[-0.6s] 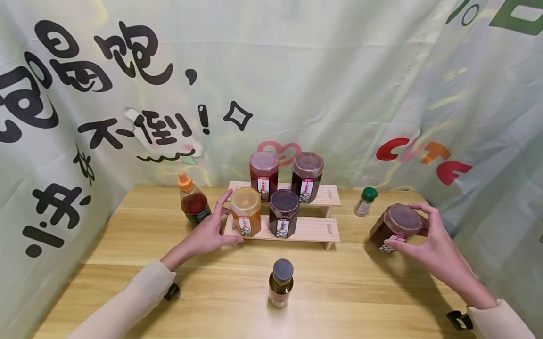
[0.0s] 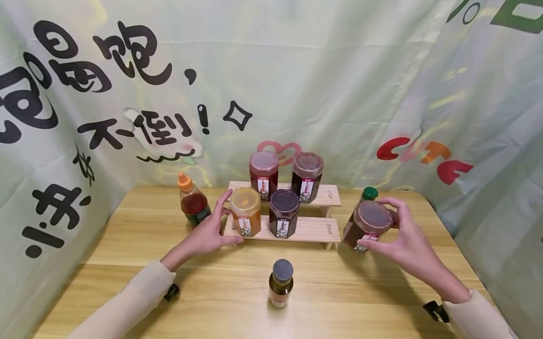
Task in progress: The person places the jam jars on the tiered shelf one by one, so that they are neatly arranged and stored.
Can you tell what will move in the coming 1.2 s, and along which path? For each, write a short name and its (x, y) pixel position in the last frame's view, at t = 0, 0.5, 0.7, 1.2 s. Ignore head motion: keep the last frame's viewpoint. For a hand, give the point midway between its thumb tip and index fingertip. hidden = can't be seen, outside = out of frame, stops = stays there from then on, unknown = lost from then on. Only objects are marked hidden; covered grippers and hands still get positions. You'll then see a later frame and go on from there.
dark red jam jar: (367, 226) (346, 224) (339, 223) hidden
right hand: (374, 222) (353, 219) (346, 218) unknown

